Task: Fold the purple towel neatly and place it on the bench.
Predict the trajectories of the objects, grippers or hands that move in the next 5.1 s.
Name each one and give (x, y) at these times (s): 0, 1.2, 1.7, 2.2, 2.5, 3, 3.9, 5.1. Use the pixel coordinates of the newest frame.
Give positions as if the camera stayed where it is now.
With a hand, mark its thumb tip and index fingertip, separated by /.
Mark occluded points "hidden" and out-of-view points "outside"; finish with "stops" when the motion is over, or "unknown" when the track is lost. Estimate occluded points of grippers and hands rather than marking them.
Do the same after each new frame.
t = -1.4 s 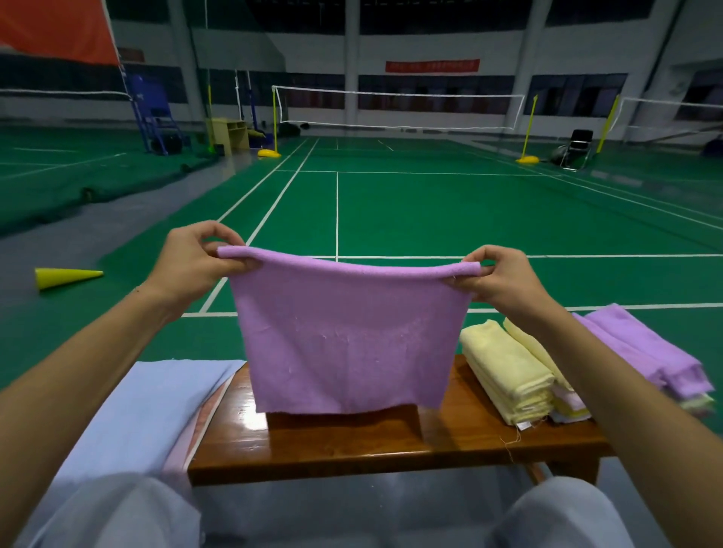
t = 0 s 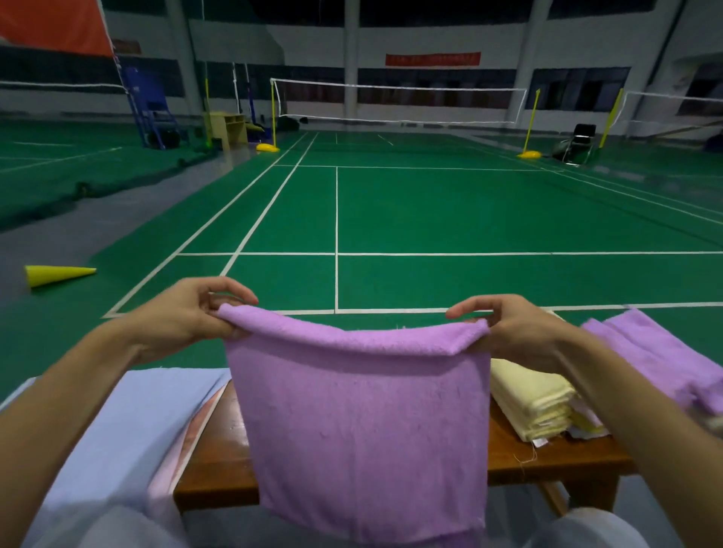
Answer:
purple towel: (361, 427) (354, 443) (348, 446) (342, 449) (348, 447) (334, 431) (365, 388) (368, 417)
left hand: (238, 341)/(253, 311) (366, 411)/(370, 408) (384, 405)/(405, 384) (372, 386)/(373, 384) (365, 396)/(362, 389) (346, 382)/(342, 374) (344, 313)/(322, 305) (327, 339)/(326, 330)
right hand: (464, 354)/(449, 324) (422, 414)/(446, 425) (395, 404)/(394, 393) (410, 443)/(423, 444) (424, 428)/(421, 426) (385, 380)/(386, 383) (408, 312)/(401, 301) (390, 337)/(386, 337)

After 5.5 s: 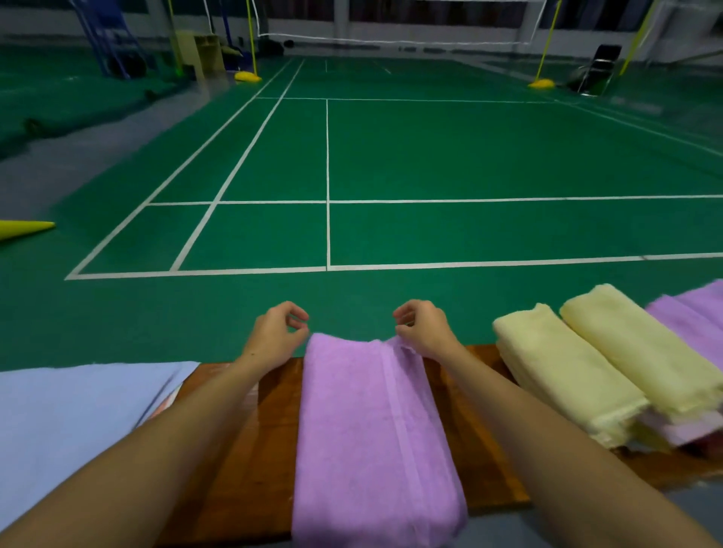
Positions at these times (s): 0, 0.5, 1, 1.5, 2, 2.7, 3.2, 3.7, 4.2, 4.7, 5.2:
purple towel: (371, 435) (369, 444) (367, 440) (374, 429) (368, 435) (364, 430) (365, 431) (355, 434) (350, 432) (346, 433) (341, 437)
left hand: (303, 332)/(306, 323) (333, 472)/(341, 467) outside/(353, 498) (344, 502)/(344, 488) (317, 469)/(317, 471) (304, 376)/(300, 359) (335, 458)/(334, 414) (320, 498)/(321, 474) (312, 445)/(317, 441) (307, 390)/(305, 389) (316, 403)/(299, 397)
right hand: (401, 331)/(397, 322) (406, 467)/(393, 455) outside/(387, 499) outside/(379, 493) (433, 503)/(421, 504) (413, 353)/(419, 335) (411, 426)/(402, 397) (379, 511)/(371, 446) (386, 455)/(379, 433) (395, 394)/(397, 384) (384, 437)/(383, 393)

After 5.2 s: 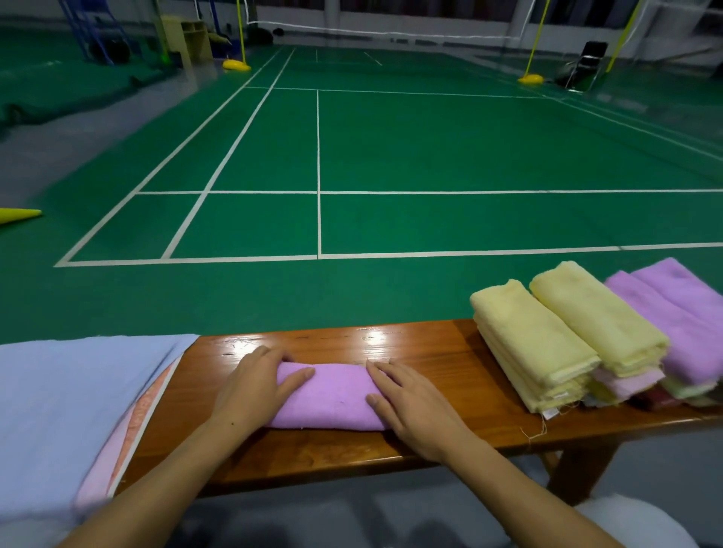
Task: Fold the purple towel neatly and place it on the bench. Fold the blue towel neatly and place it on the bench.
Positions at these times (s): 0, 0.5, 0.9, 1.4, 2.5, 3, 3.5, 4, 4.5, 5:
purple towel: (331, 397) (329, 399) (344, 388) (422, 382) (530, 315) (552, 324) stops
light blue towel: (59, 420) (59, 420) (59, 420) (59, 420) (59, 420) (59, 420) (59, 420) outside (174, 410) (345, 410)
left hand: (309, 366)/(293, 363) (317, 378)/(299, 367) (330, 357)/(319, 339) (392, 336)/(388, 321) (500, 273)/(496, 276) (224, 347)/(221, 359) (70, 433)/(48, 442) (67, 408)/(63, 418) (142, 400)/(145, 379) (276, 383)/(255, 384)
right hand: (370, 393)/(369, 357) (353, 392)/(361, 354) (354, 394)/(365, 383) (473, 385)/(475, 356) (565, 306)/(573, 295) (317, 331)/(327, 324) (107, 420)/(122, 430) (78, 395)/(85, 411) (247, 333)/(257, 333) (404, 364)/(418, 358)

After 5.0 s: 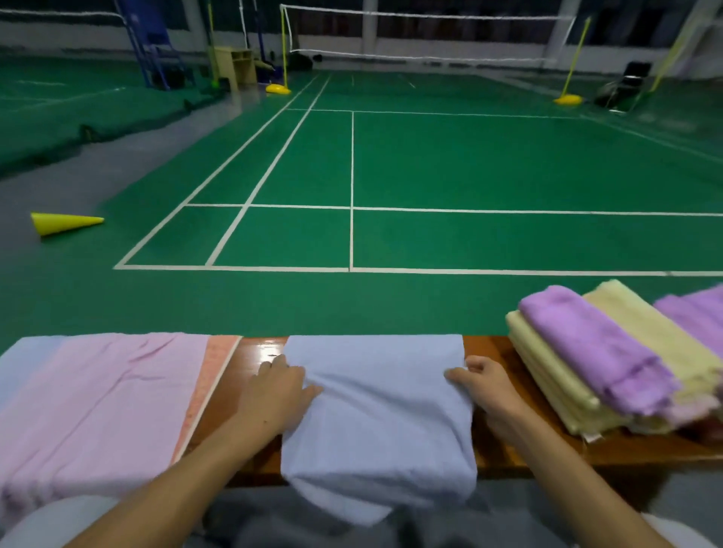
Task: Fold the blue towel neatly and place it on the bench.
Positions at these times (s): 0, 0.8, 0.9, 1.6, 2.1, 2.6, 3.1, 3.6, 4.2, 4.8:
light blue towel: (378, 418) (378, 424) (379, 425) (375, 409) (381, 364) (407, 346) (375, 419) (358, 413) (369, 416) (357, 422)
left hand: (318, 384)/(298, 385) (314, 379)/(315, 361) (314, 374)/(316, 365) (274, 314)/(268, 283) (270, 229)/(253, 235) (227, 200)/(222, 191) (280, 290)/(271, 299) (283, 312)/(277, 308) (364, 374)/(364, 368) (407, 390)/(409, 385)
right hand: (441, 376)/(454, 371) (461, 386)/(456, 377) (464, 386)/(460, 379) (497, 317)/(505, 288) (520, 256)/(564, 268) (621, 238)/(621, 259) (476, 308)/(490, 328) (434, 318)/(443, 319) (443, 398)/(464, 406) (417, 414)/(426, 375)

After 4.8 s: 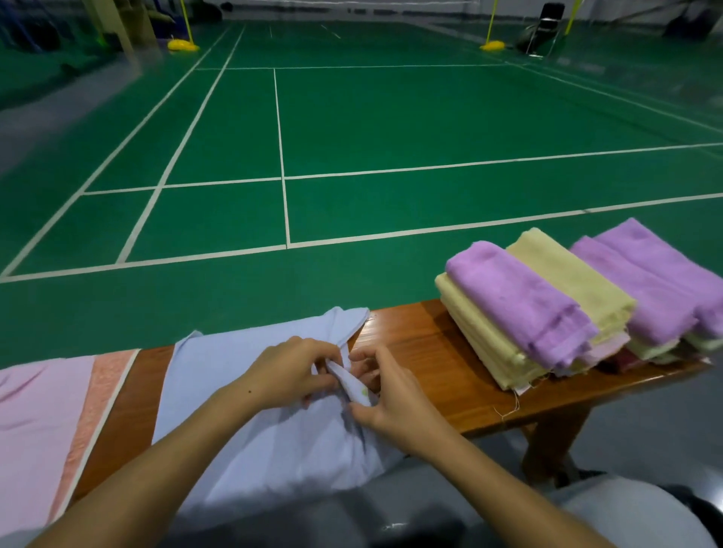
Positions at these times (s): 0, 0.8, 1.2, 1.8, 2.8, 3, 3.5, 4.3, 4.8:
light blue towel: (277, 429) (272, 427) (251, 427) (255, 418) (274, 338) (284, 413) (308, 396) (309, 417) (308, 422)
left hand: (334, 380)/(336, 374) (315, 372)/(306, 371) (288, 366)/(278, 366) (270, 351)/(250, 337) (179, 241)/(136, 193) (152, 260)/(134, 205) (262, 289)/(258, 281) (282, 423)/(288, 423) (249, 507)/(290, 451)
right hand: (343, 406)/(350, 361) (357, 369)/(359, 371) (335, 355)/(327, 349) (351, 337)/(342, 329) (351, 230)/(363, 194) (373, 229)/(391, 192) (329, 281)/(333, 270) (340, 427)/(328, 416) (345, 469)/(331, 431)

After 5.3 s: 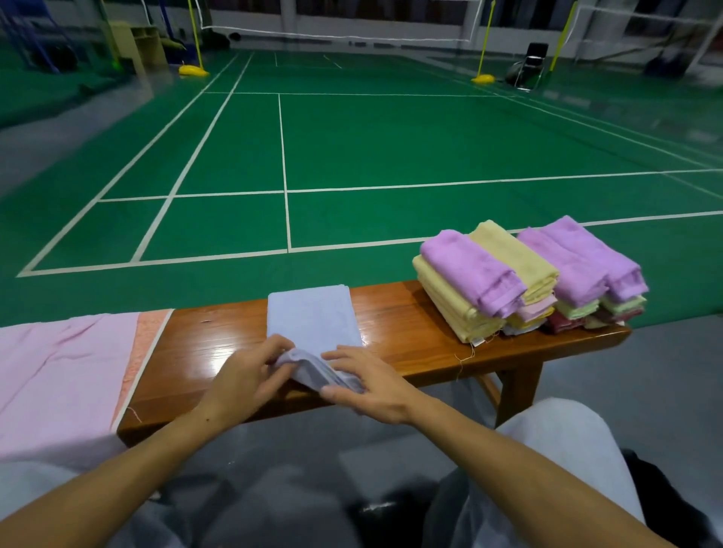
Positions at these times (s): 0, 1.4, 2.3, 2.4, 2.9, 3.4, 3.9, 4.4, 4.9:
light blue towel: (314, 336) (315, 343) (315, 332) (314, 329) (317, 337) (313, 340) (319, 339) (324, 329) (381, 302)
left hand: (296, 361)/(294, 356) (304, 339)/(313, 323) (293, 351)/(295, 348) (293, 343)/(296, 340) (289, 327)/(285, 324) (291, 321)/(279, 317) (301, 321)/(279, 329) (304, 298)/(294, 297) (353, 266)/(341, 263)
right hand: (322, 390)/(321, 374) (331, 335)/(324, 326) (340, 367)/(335, 346) (344, 355)/(342, 342) (342, 319)/(348, 313) (337, 327)/(333, 309) (348, 331)/(351, 314) (332, 335)/(334, 309) (407, 305)/(413, 274)

